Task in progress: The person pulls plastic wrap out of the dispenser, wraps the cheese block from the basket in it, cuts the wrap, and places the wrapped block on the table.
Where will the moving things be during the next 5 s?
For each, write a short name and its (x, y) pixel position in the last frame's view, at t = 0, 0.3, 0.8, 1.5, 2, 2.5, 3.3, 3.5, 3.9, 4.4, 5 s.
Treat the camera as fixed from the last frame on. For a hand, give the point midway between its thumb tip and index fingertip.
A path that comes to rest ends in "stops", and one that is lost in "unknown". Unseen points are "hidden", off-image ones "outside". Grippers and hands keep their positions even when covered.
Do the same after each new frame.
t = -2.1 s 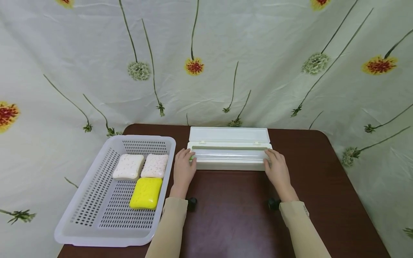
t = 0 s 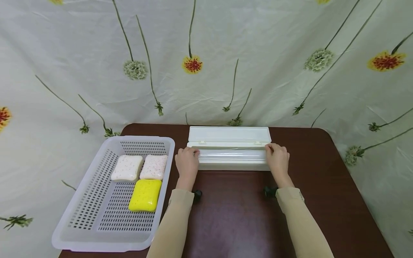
clear plastic wrap sheet: (231, 154) (232, 154) (231, 151) (231, 142) (233, 135) (234, 132) (237, 128) (238, 131) (242, 144) (244, 164) (240, 193)
left hand: (191, 151) (189, 150) (189, 146) (185, 128) (180, 112) (174, 107) (168, 100) (169, 102) (171, 126) (168, 155) (172, 218)
right hand: (258, 146) (258, 149) (259, 145) (270, 129) (282, 119) (289, 112) (306, 105) (309, 108) (315, 130) (314, 168) (308, 218)

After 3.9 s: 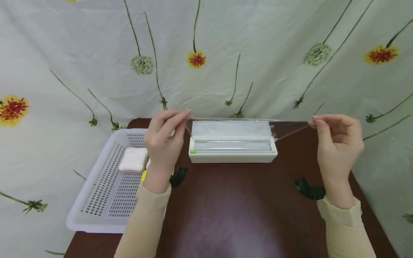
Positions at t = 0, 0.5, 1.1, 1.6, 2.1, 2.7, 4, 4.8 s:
clear plastic wrap sheet: (244, 131) (246, 149) (242, 177) (239, 197) (237, 196) stops
left hand: (179, 113) (177, 140) (181, 197) (187, 227) (195, 234) (199, 237) (190, 232) (190, 228)
right hand: (311, 117) (311, 151) (305, 197) (285, 221) (269, 227) (266, 227) (264, 232) (264, 231)

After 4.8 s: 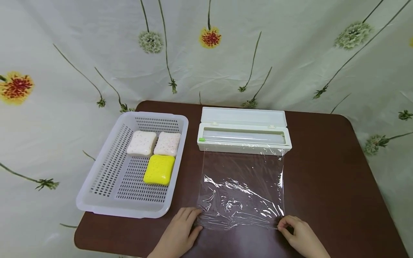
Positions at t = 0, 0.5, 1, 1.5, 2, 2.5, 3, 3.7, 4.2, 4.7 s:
yellow cheese block: (159, 169) (159, 169) (159, 169) (159, 169) (159, 170) (160, 170) (161, 169) (152, 154) (181, 156) (222, 170)
left hand: (194, 219) (169, 192) (135, 160) (139, 155) (155, 166) (153, 170) (151, 167) (138, 154) (166, 159) (206, 170)

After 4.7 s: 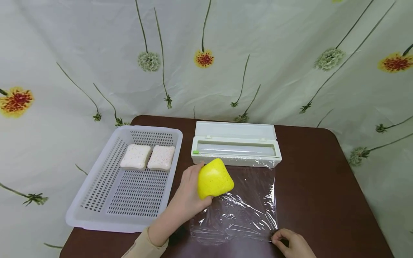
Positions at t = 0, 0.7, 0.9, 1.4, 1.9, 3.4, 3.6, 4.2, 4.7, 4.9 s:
yellow cheese block: (215, 179) (233, 196) (235, 199) (234, 201) (233, 199) (230, 196) stops
clear plastic wrap sheet: (235, 203) (235, 203) (235, 203) (235, 203) (235, 203) (235, 203) (235, 203) (235, 195) (235, 190) (234, 189)
left hand: (199, 180) (219, 193) (221, 196) (220, 198) (219, 197) (187, 234) (187, 232) (188, 213) (187, 197) (186, 191)
right hand: (264, 241) (264, 241) (264, 241) (263, 240) (262, 238) (263, 237) (263, 236) (265, 223) (265, 203) (265, 199)

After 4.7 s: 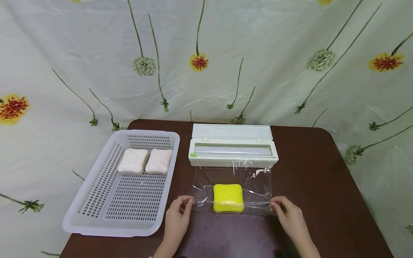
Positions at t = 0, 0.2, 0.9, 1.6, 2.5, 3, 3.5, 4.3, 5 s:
yellow cheese block: (228, 198) (228, 198) (228, 198) (228, 198) (228, 198) (228, 198) (228, 198) (229, 179) (229, 170)
clear plastic wrap sheet: (232, 191) (232, 190) (232, 190) (232, 190) (232, 190) (232, 191) (232, 190) (232, 178) (232, 171)
left hand: (185, 199) (184, 194) (192, 194) (197, 202) (200, 206) (195, 204) (195, 201) (194, 174) (195, 165)
right hand: (263, 203) (263, 199) (257, 200) (251, 200) (244, 208) (249, 208) (251, 205) (254, 179) (251, 167)

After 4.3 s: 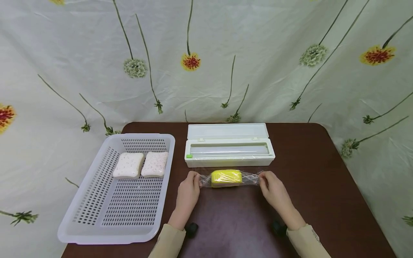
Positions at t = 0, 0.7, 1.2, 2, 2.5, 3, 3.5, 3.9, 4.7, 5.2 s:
yellow cheese block: (226, 178) (226, 169) stops
clear plastic wrap sheet: (230, 178) (229, 170) stops
left hand: (191, 176) (191, 166) (192, 164) (186, 158) (186, 155) stops
right hand: (252, 178) (248, 165) (248, 162) (257, 155) (256, 156) (256, 155) (258, 154) (224, 142) (179, 158) (180, 157)

